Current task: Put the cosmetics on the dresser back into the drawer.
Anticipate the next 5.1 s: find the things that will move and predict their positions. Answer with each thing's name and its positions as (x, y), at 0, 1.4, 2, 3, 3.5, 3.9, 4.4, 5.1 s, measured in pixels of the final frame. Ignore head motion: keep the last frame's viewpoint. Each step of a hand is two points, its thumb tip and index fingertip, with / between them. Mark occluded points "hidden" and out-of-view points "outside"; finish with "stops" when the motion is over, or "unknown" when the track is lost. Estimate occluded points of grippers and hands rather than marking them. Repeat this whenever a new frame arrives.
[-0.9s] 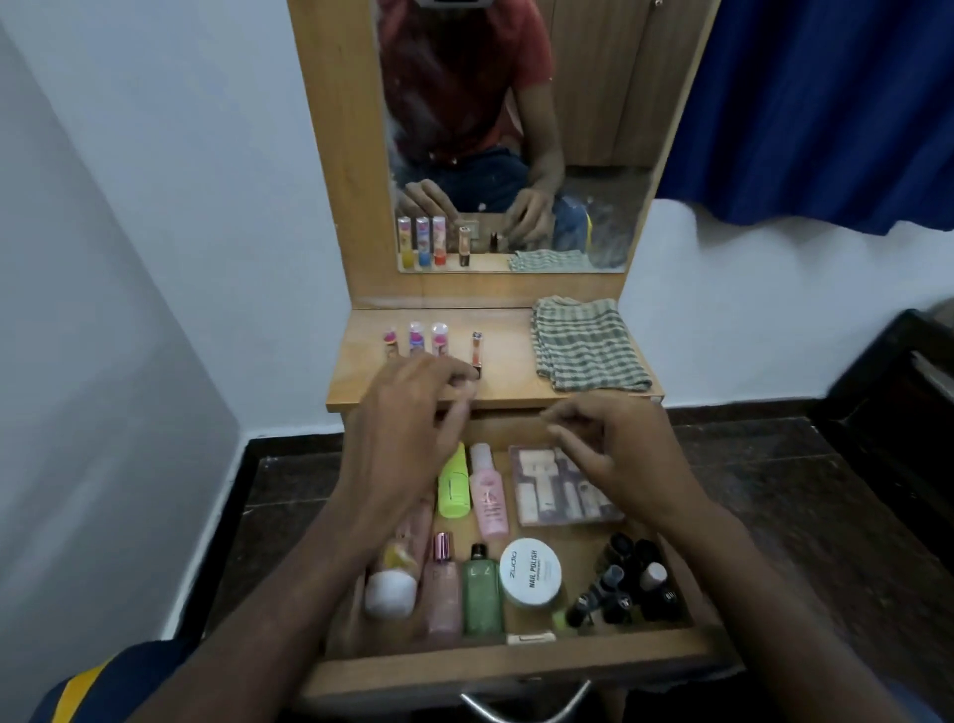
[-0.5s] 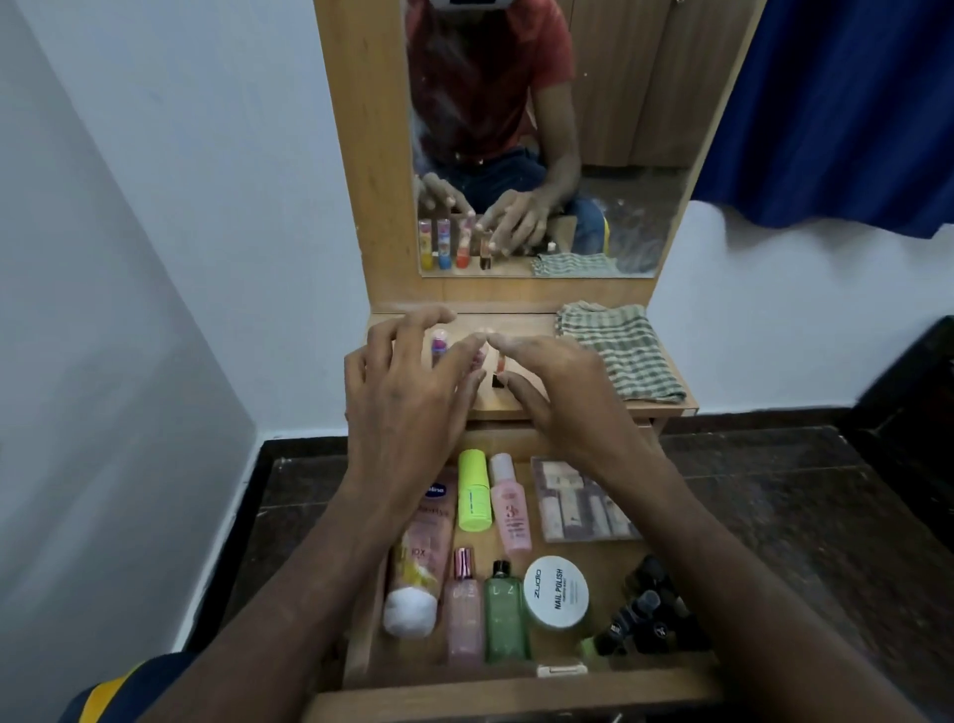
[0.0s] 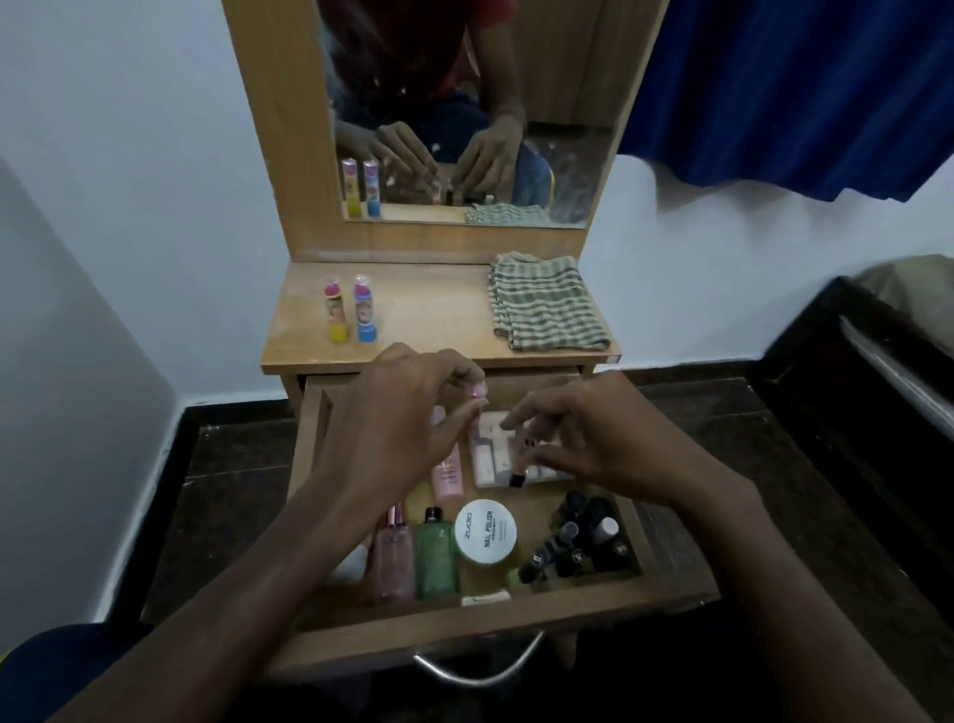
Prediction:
yellow lip balm tube: (335, 312) (335, 312) (335, 312) (335, 312) (351, 322) (457, 398) (515, 477) (573, 500)
blue lip balm tube: (364, 309) (364, 309) (364, 309) (364, 309) (467, 377) (563, 477) (585, 489) (585, 489)
pink and red lip balm tube: (477, 408) hidden hidden hidden (594, 488) stops
left hand: (482, 405)/(479, 376) (551, 482)/(539, 504) (555, 466)/(522, 505) (328, 329)/(319, 281) (342, 304)/(329, 284) (461, 391)/(459, 359) (524, 461)/(526, 438) (566, 495)/(566, 477)
right hand: (529, 464)/(516, 441) (569, 481)/(570, 468) (576, 466)/(579, 471) (374, 328)/(358, 258) (473, 365)/(469, 336) (570, 473)/(570, 462) (584, 412)/(581, 417) (621, 405)/(618, 402)

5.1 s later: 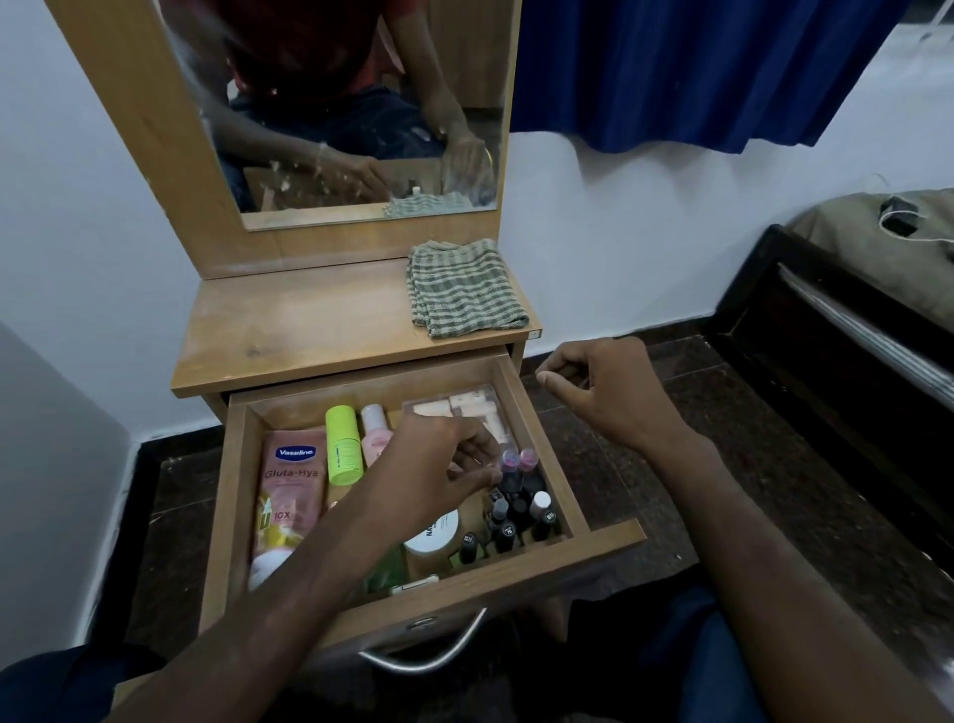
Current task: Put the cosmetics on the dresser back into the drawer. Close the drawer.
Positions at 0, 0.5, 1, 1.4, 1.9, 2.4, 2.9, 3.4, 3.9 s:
wooden drawer with metal handle: (402, 525) (402, 525) (402, 525) (404, 523) (402, 475) (385, 443) (390, 425) (384, 401) (383, 394)
left hand: (496, 472)/(495, 454) (479, 454)/(476, 429) (405, 635)/(473, 471) (403, 594)/(458, 461) (391, 515)/(401, 397) (375, 434)/(323, 345) (347, 462)/(351, 466) (181, 443)/(290, 438) (209, 409)/(268, 414)
right hand: (543, 377)/(541, 375) (528, 390)/(525, 383) (521, 394)/(521, 375) (518, 391)/(516, 372) (525, 364)/(520, 379) (516, 366)/(526, 363) (425, 474)/(425, 453) (437, 420)/(434, 410) (438, 385)/(438, 384)

